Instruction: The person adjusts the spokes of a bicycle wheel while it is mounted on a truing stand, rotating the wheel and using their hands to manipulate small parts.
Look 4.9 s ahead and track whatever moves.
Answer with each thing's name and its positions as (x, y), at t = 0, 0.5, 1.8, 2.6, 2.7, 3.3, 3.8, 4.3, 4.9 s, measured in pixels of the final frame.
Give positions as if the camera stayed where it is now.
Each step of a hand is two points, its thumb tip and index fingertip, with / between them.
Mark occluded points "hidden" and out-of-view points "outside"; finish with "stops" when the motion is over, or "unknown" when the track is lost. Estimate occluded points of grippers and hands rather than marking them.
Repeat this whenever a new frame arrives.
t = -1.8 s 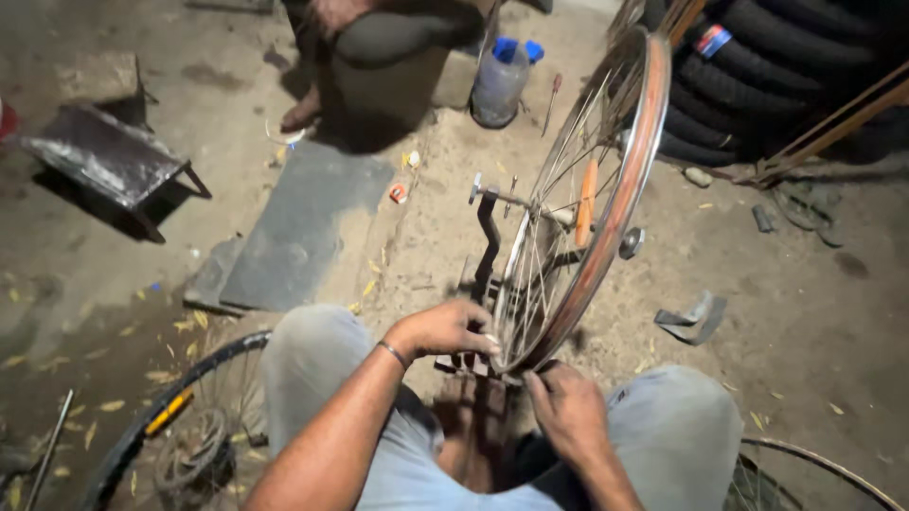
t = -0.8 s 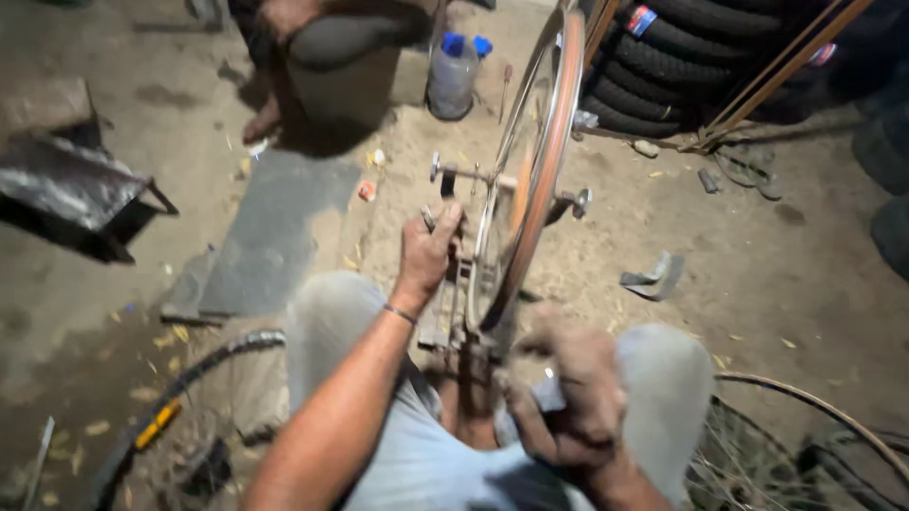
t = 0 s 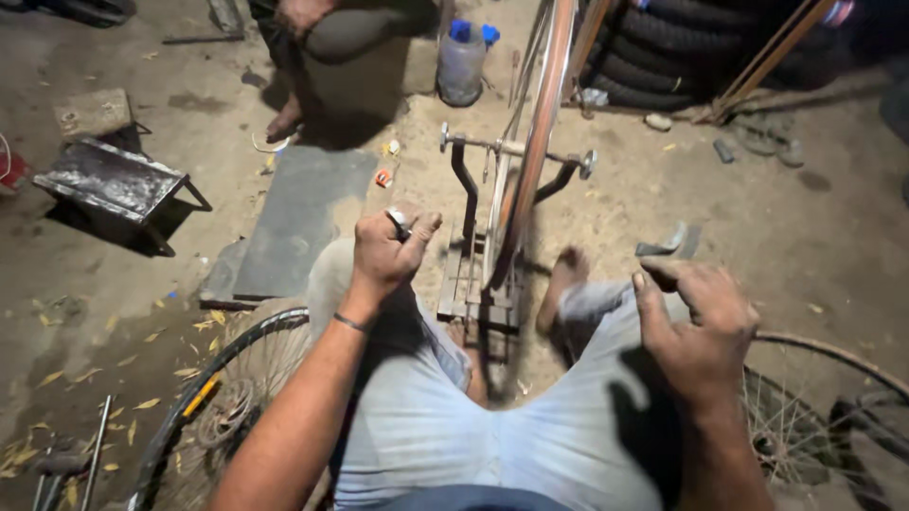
rusty spoked bicycle wheel: (525, 149) (525, 149) (525, 149) (525, 149) (525, 149) (525, 149) (525, 149) (525, 149) (507, 183)
round metal spoke wrench: (398, 223) (409, 241) (437, 313) (462, 335) (459, 332) (460, 332) (460, 333) (459, 331) (465, 294)
left hand: (429, 217)/(430, 223) (441, 244)/(420, 267) (479, 315)/(467, 298) (502, 330)/(486, 307) (500, 330)/(485, 308) (500, 333)/(482, 310) (499, 334)/(484, 310) (489, 339)/(480, 324) (530, 292)/(492, 229)
right hand: (639, 277)/(648, 258) (567, 267)/(580, 260) (526, 332)/(530, 328) (521, 329)/(522, 323) (521, 327)/(517, 317) (522, 325)/(519, 314) (518, 326)/(514, 316) (512, 329)/(512, 317) (515, 326)/(507, 318)

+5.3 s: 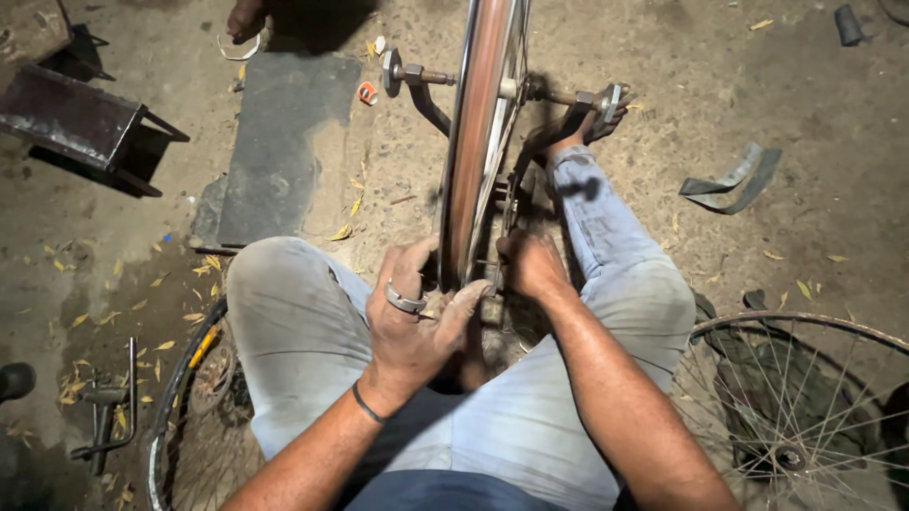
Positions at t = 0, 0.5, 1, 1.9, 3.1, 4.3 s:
rusty spoked bicycle wheel: (483, 114) (476, 213) (469, 209) (475, 204) (534, 134) (515, 173)
round metal spoke wrench: (405, 301) (416, 290) (415, 298) (423, 272) (351, 223) (396, 215)
left hand: (481, 283)/(439, 236) (495, 278)/(457, 239) (487, 286)/(458, 253) (463, 301)/(458, 279) (349, 213)/(381, 210) (382, 211)/(385, 215)
right hand: (518, 265)/(510, 257) (531, 257)/(525, 249) (531, 262)/(526, 252) (539, 267)/(535, 258) (491, 277)/(497, 275) (494, 287)/(494, 277)

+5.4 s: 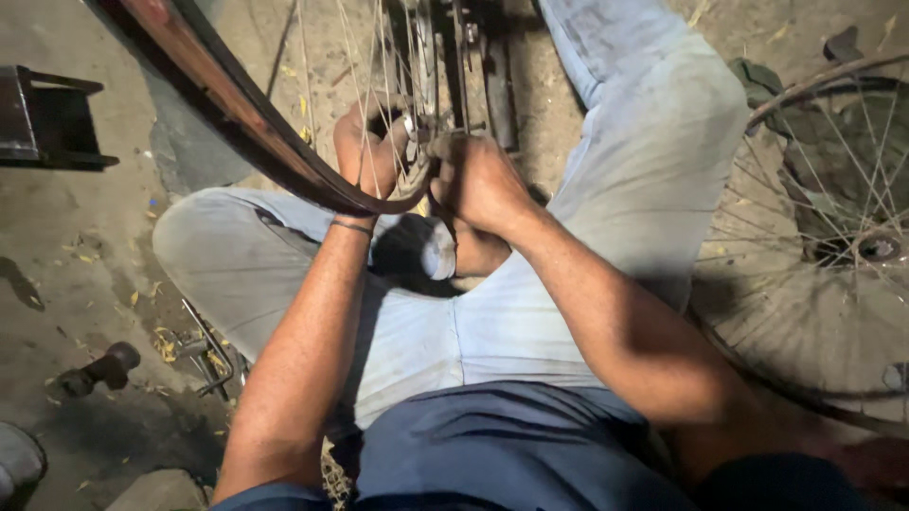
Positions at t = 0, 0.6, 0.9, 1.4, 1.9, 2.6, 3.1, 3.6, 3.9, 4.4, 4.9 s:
rusty spoked bicycle wheel: (305, 85) (311, 83) (302, 90) (338, 71) (344, 24) outside outside outside outside outside (404, 89)
round metal spoke wrench: (408, 131) (414, 140) (411, 152) hidden hidden (393, 165) (382, 158) (394, 151) (388, 148) (373, 142) hidden
left hand: (403, 123)/(402, 107) (407, 140)/(406, 120) (412, 142)/(402, 131) (422, 141)/(414, 129) (407, 144)/(392, 146) (396, 160)/(404, 147) (372, 160)/(403, 143) (404, 148)/(399, 131) (407, 127)/(402, 124) (366, 139)/(392, 117) (395, 89)/(407, 82)
right hand: (438, 178)/(435, 151) (437, 182)/(441, 160) (433, 183)/(436, 165) (427, 194)/(430, 177) (445, 194)/(436, 173) (443, 185)/(434, 168) (420, 190)/(419, 168) (444, 188)/(454, 174) (451, 180)/(457, 170) (428, 193)/(446, 185) (483, 196)/(491, 178)

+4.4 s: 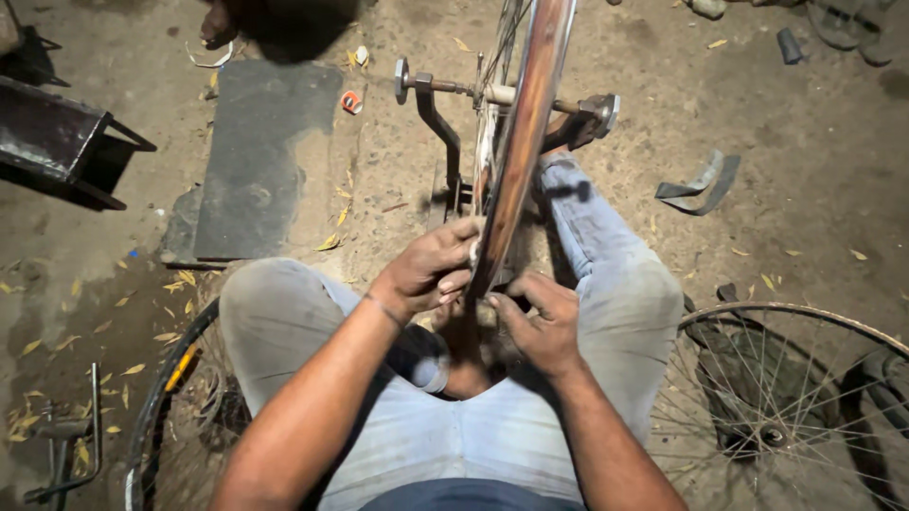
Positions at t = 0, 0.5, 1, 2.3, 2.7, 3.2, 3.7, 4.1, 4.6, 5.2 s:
rusty spoked bicycle wheel: (523, 121) (483, 223) (454, 223) (456, 215) (436, 206) (438, 194) (451, 201) (455, 201) (522, 128) (523, 72)
left hand: (473, 249)/(493, 242) (465, 218)/(473, 216) (443, 248)/(449, 236) (420, 228)/(427, 220) (448, 236)/(453, 224) (474, 230)/(476, 216) (485, 232)/(483, 215) (480, 250)/(474, 237) (468, 253)/(468, 247) (471, 266)/(485, 253)
right hand: (493, 302)/(508, 301) (511, 321)/(519, 309) (491, 312)/(498, 289) (478, 324)/(492, 301) (479, 308)/(491, 290) (483, 312)/(496, 292) (483, 319)/(497, 297) (483, 321)/(495, 298) (483, 315)/(489, 302) (516, 288)/(513, 292)

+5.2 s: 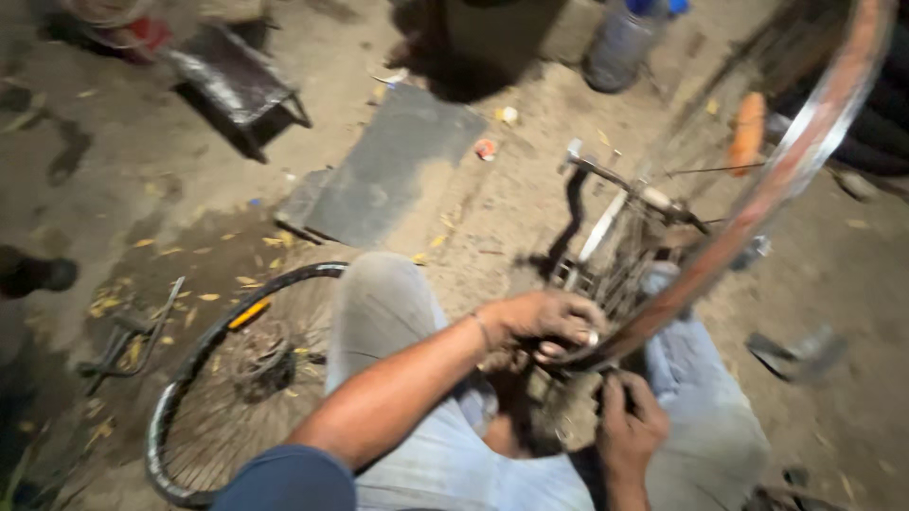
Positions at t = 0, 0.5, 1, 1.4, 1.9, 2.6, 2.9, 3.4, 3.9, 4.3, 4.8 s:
rusty spoked bicycle wheel: (710, 199) (698, 224) (673, 219) (624, 293) (598, 287) (684, 229) (696, 235) (708, 231) (714, 234) (699, 225) (704, 237)
round metal spoke wrench: (589, 338) (561, 315) (546, 299) hidden hidden hidden hidden hidden hidden hidden hidden
left hand: (586, 343)/(600, 337) (559, 322)/(564, 314) (553, 320)/(558, 309) (545, 314)/(544, 303) (531, 308)/(534, 300) (561, 322)/(567, 314) (579, 355)/(590, 346) (566, 331)/(574, 317) (549, 292)/(556, 289) (514, 267)/(515, 262) (526, 298)/(528, 286)
right hand: (614, 381)/(608, 383) (555, 402)/(567, 383) (550, 387)/(564, 376) (558, 382)/(571, 380) (569, 387)/(580, 371) (561, 392)/(577, 393) (577, 398)/(585, 394) (567, 389)/(578, 381) (609, 382)/(614, 385) (751, 227)/(748, 234) (538, 399)/(550, 396)

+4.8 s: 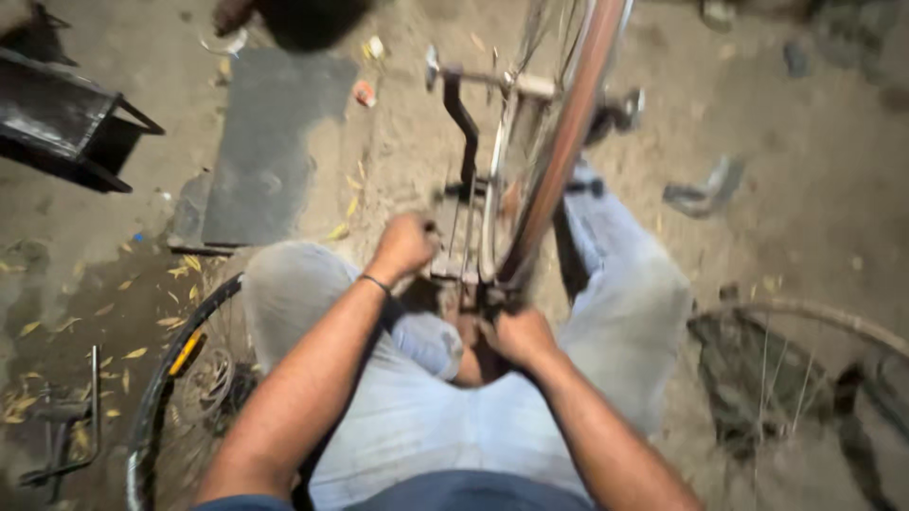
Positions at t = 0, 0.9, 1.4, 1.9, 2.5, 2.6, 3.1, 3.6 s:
left hand: (434, 233)/(433, 220) (433, 236)/(427, 232) (446, 253)/(449, 245) (450, 236)/(450, 234) (453, 223)/(451, 223) (450, 231)/(451, 227) (460, 238)/(457, 240) (460, 248)/(458, 247)
right hand: (479, 324)/(492, 315) (473, 322)/(481, 305) (473, 324)/(479, 306) (471, 321)/(477, 299) (471, 315)/(479, 302) (472, 314)/(477, 299) (474, 413)/(453, 400) (491, 324)/(506, 313)

